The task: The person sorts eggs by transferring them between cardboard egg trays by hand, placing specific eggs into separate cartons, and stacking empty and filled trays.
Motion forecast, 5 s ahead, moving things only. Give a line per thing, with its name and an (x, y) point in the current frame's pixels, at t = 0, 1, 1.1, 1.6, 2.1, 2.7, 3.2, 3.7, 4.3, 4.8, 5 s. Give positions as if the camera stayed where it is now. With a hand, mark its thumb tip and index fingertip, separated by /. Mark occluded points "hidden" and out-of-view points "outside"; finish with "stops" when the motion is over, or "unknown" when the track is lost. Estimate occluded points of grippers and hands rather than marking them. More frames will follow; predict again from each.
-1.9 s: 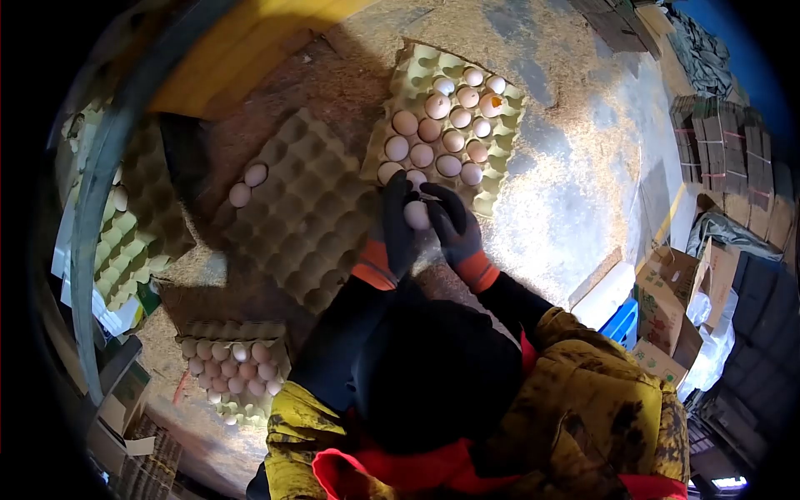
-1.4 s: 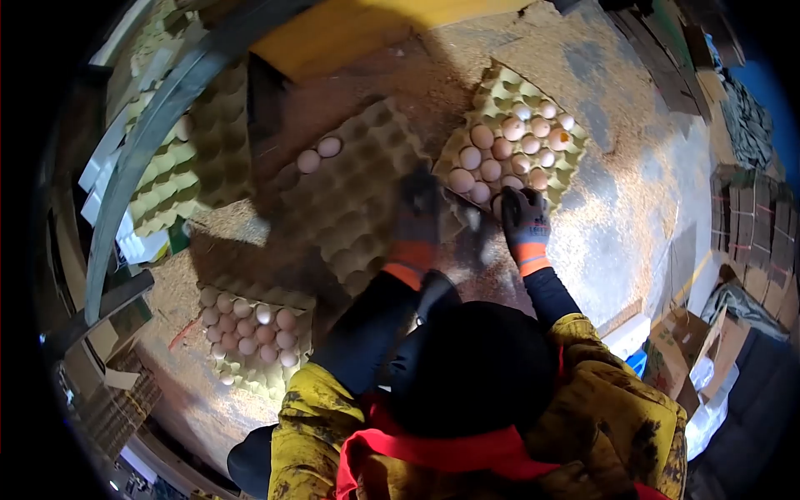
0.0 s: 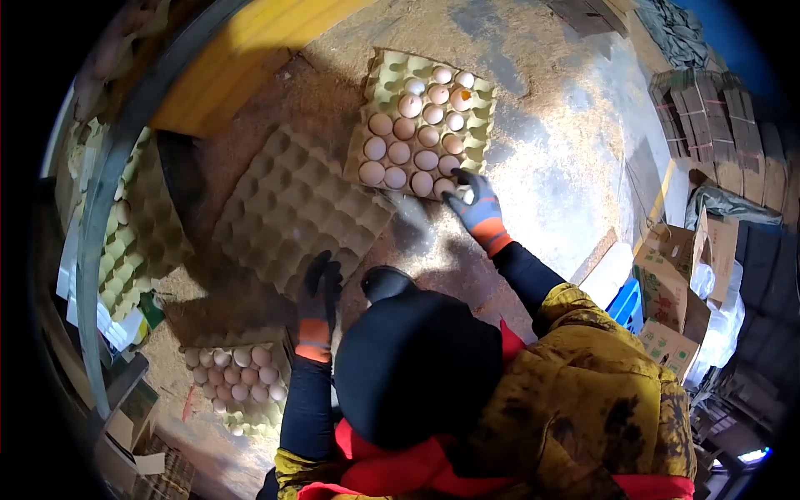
empty cardboard egg tray: (304, 212) (294, 220) (297, 224) (289, 248) (236, 312) (223, 490) (221, 433) (266, 306) (253, 309) (239, 349) (223, 399)
pale pink egg: (464, 195) (469, 172) (469, 172) (469, 172) (469, 172) (469, 172) (469, 172) (469, 172) (469, 172) (469, 172) hidden
left hand: (329, 268)/(328, 254) (306, 284)/(286, 285) (309, 289)/(285, 287) (305, 337)/(295, 334) (258, 433)/(233, 420) outside outside (301, 463)/(298, 446) (242, 409)/(230, 390) (236, 436)/(230, 423) (234, 474)/(228, 466)
right hand: (449, 196)/(459, 173) (366, 225)/(357, 192) (357, 223)/(353, 189) (378, 219)/(379, 195) (283, 150)/(279, 132) (154, 197)/(142, 160) (222, 281)/(215, 260) (247, 301)/(220, 257) (284, 292)/(269, 239) (478, 130)/(475, 130) (481, 145)/(467, 142)

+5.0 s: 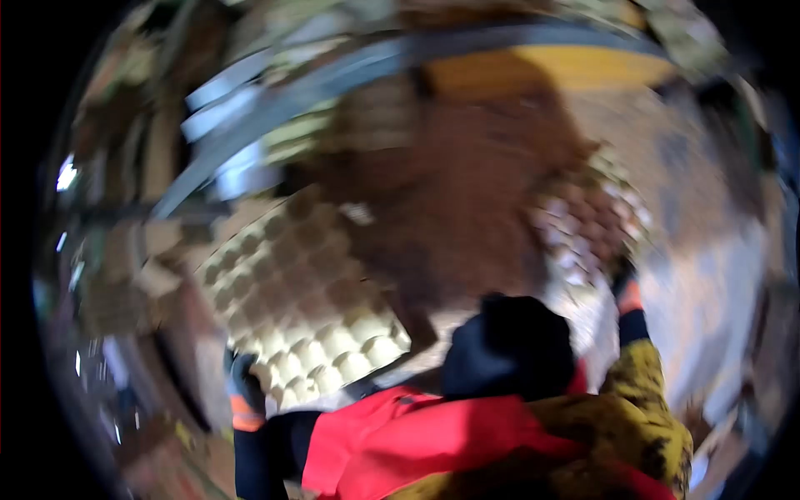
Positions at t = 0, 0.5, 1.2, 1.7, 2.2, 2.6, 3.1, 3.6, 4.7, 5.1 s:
empty cardboard egg tray: (300, 300) (180, 337) (127, 386) (105, 383) (114, 394) (89, 319) (92, 297) hidden hidden hidden
left hand: (257, 362)/(258, 352) (206, 402)/(200, 394) (161, 409)/(153, 392) (167, 429)/(161, 415) (141, 425)/(135, 419) (102, 351)/(100, 350) (100, 330)/(100, 328) (129, 338)/(123, 330) (337, 228)/(338, 195) (357, 102)/(326, 43)
right hand: (623, 257)/(614, 248) (552, 239)/(544, 233) (93, 375)/(58, 339) (74, 354)/(69, 343) unknown

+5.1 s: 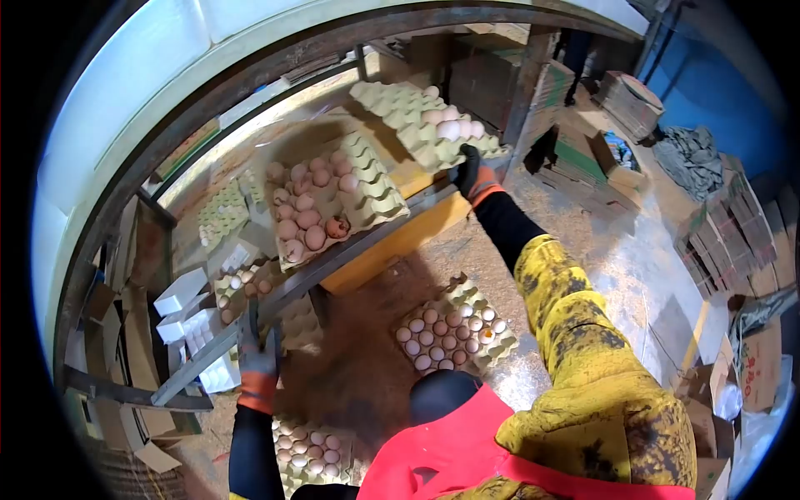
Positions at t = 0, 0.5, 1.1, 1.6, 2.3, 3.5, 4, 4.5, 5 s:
egg tray with many eggs, one yolk-stained: (452, 332) (452, 332) (452, 332) (452, 332) (452, 332) (526, 230) (489, 157) (444, 138) (429, 133)
egg tray with a few large eggs: (428, 122) (502, 228) (643, 140) (555, 58) hidden (560, 71) (560, 71) (560, 71) hidden
left hand: (275, 327)/(254, 299) (311, 311)/(298, 285) (391, 323)/(382, 306) (399, 367)/(379, 364) (441, 307)/(425, 303) (490, 254)/(474, 247) (429, 116)/(418, 105) (396, 212)/(385, 178) (421, 260)/(400, 227)
right hand: (450, 168)/(457, 147) (566, 256)/(558, 242) (656, 171)/(651, 168) (551, 70)/(555, 66) (538, 202)/(530, 203) (578, 221)/(562, 218) (542, 172)/(524, 161) (475, 153)/(464, 152) (471, 191)/(454, 196)

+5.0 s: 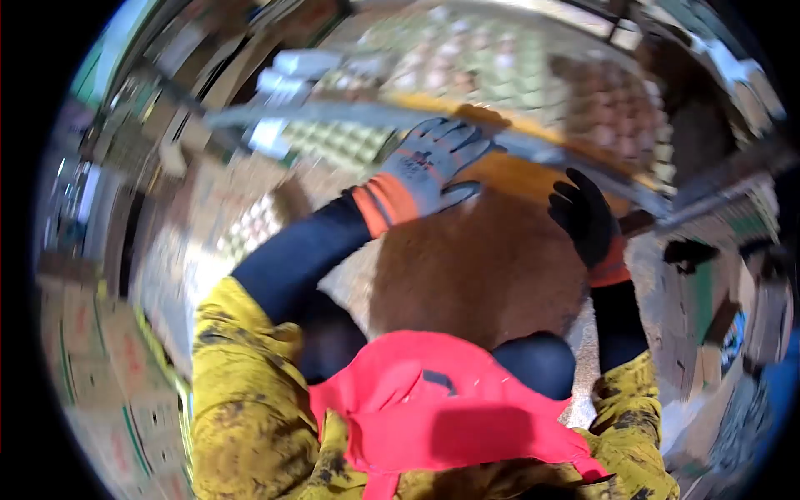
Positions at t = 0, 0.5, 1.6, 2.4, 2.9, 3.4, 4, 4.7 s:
egg tray half filled with brown eggs: (256, 227) (256, 227) (267, 253) (289, 281) stops
egg tray with a few small eggs: (338, 125) (338, 125) (338, 125) (336, 117) (336, 124) (300, 203) (266, 212) (372, 30)
left hand: (466, 184)/(477, 135) (224, 286)/(231, 288) (260, 294)/(259, 285) (265, 158)/(272, 153) (287, 155)/(291, 143) (254, 258)/(260, 239) (208, 253)/(219, 241) (272, 57)/(296, 47)
right hand: (591, 187)/(573, 176) (316, 235)/(321, 234) (271, 210)/(279, 219) (379, 134)/(383, 139) (374, 141)/(376, 139) (343, 201)/(347, 188) (346, 147)/(346, 122) (498, 108)/(511, 76)

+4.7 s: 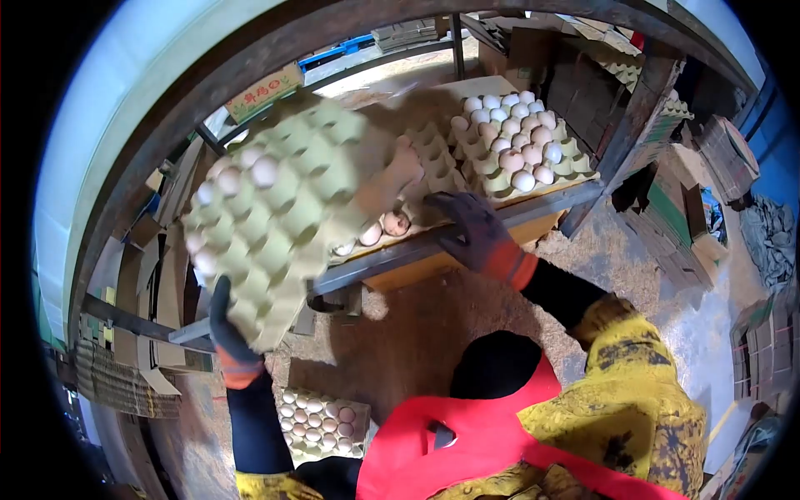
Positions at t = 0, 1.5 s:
egg tray with a few small eggs: (285, 206) (400, 105)
left hand: (223, 287)/(235, 263) (237, 390)/(234, 375)
right hand: (440, 230)/(436, 196) (447, 82)/(457, 79)

